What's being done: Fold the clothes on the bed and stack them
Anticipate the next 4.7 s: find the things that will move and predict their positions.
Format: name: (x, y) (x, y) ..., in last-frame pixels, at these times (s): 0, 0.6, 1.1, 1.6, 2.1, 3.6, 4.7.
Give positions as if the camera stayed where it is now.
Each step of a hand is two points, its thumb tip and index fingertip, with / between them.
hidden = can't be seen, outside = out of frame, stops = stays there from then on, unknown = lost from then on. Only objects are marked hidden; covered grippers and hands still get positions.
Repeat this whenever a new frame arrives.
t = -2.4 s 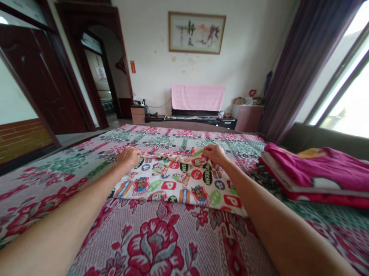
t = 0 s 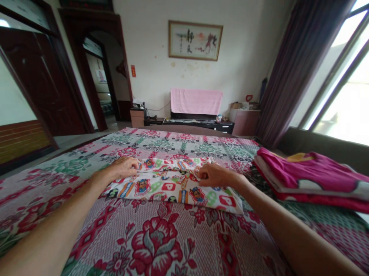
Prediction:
left hand: (134, 171)/(137, 172) (126, 158)/(126, 161) (133, 163)/(130, 166) (132, 156)/(131, 158) (146, 162)/(147, 161) (134, 158)/(130, 161) (125, 168)/(119, 176)
right hand: (201, 182)/(204, 183) (205, 163)/(203, 165) (208, 166)/(205, 168) (206, 168)/(200, 166) (213, 161)/(208, 159) (218, 171)/(213, 167) (215, 173)/(212, 172)

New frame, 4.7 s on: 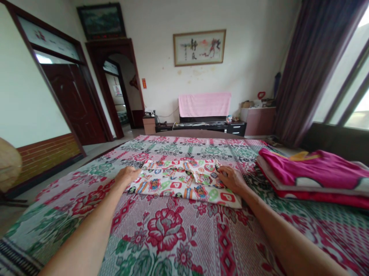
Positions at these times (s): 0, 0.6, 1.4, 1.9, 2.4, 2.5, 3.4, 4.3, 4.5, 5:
white shirt with colorful logo print: (182, 181) (182, 181) (175, 181) (183, 175) (187, 175) (180, 181) (192, 182) (191, 182) (191, 184) (191, 177)
left hand: (140, 170)/(136, 177) (140, 170)/(137, 175) (140, 177)/(136, 179) (138, 180)/(136, 180) (148, 173)/(152, 174) (157, 173)/(160, 174) (165, 171)/(164, 172) (168, 175)/(166, 173) stops
right hand: (219, 173)/(216, 173) (219, 173)/(216, 172) (156, 163)/(150, 164) unknown

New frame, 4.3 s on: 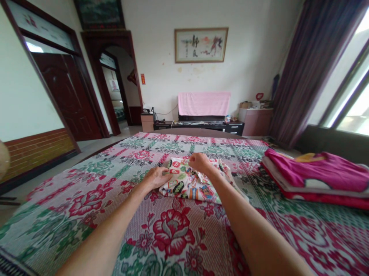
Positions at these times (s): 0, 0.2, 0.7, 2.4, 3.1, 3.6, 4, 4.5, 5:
white shirt with colorful logo print: (195, 182) (196, 184) (196, 177) (196, 181) (199, 175) (200, 182) (220, 184) (222, 184) (221, 187)
left hand: (172, 175)/(169, 172) (170, 175)/(169, 173) (172, 175)/(168, 171) (177, 180)/(167, 170) (169, 184)/(162, 188) (181, 171)/(179, 174) (226, 175)/(225, 176) (233, 179)/(232, 184) (214, 186)/(208, 172)
right hand: (192, 164)/(191, 164) (186, 182)/(186, 182) (194, 185)/(188, 189) (194, 160)/(190, 159) (168, 163)/(173, 163) unknown

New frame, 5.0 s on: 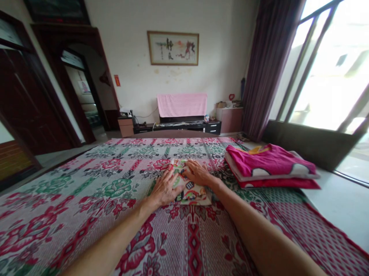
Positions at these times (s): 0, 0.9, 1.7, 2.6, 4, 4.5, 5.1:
white shirt with colorful logo print: (190, 186) (188, 183) (188, 180) (185, 176) (178, 182) stops
left hand: (183, 186)/(178, 173) (175, 180)/(169, 183) (174, 177)/(173, 172) (158, 177)/(165, 175) (159, 169)/(160, 167) (160, 179)/(158, 165) (157, 178)/(159, 170)
right hand: (184, 172)/(183, 164) (194, 166)/(196, 167) (190, 160)/(188, 158) (167, 201)/(169, 192) unknown

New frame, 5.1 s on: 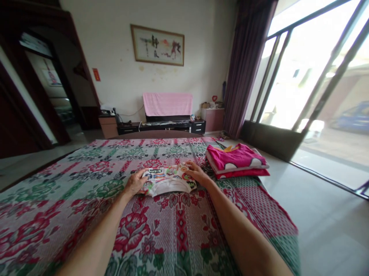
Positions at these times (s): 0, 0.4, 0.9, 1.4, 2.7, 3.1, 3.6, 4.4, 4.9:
left hand: (148, 176)/(149, 169) (147, 177)/(150, 172) (147, 179)/(150, 171) (150, 182)/(153, 176) (153, 181)/(153, 185) (153, 187)/(150, 190) (177, 193)/(175, 199) (145, 181)/(142, 182) (144, 180)/(142, 183)
right hand: (185, 172)/(185, 165) (184, 172)/(183, 168) (185, 173)/(184, 167) (184, 164)/(179, 157) (185, 170)/(186, 166) (185, 167)/(186, 164) (168, 153)/(163, 152) (191, 175)/(197, 183) (184, 181)/(185, 182)

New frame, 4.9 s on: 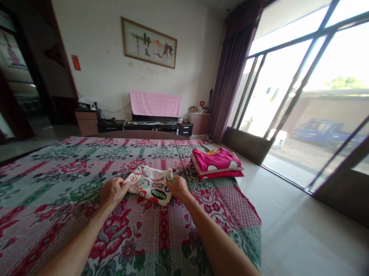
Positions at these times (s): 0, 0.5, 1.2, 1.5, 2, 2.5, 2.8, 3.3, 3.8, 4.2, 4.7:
white shirt with colorful logo print: (150, 184) (150, 183) (165, 167) (196, 152) (210, 157) (215, 157) stops
left hand: (127, 182)/(125, 185) (126, 179)/(125, 174) (144, 166)/(145, 163) (179, 155)/(183, 152) (199, 165)/(201, 157) (147, 178)/(151, 177) (134, 181)/(139, 180) stops
right hand: (168, 182)/(170, 183) (173, 175)/(173, 172) (184, 164)/(183, 153) (213, 150)/(211, 140) (228, 147)/(228, 139) (172, 174)/(168, 174) (168, 176)/(163, 176) stops

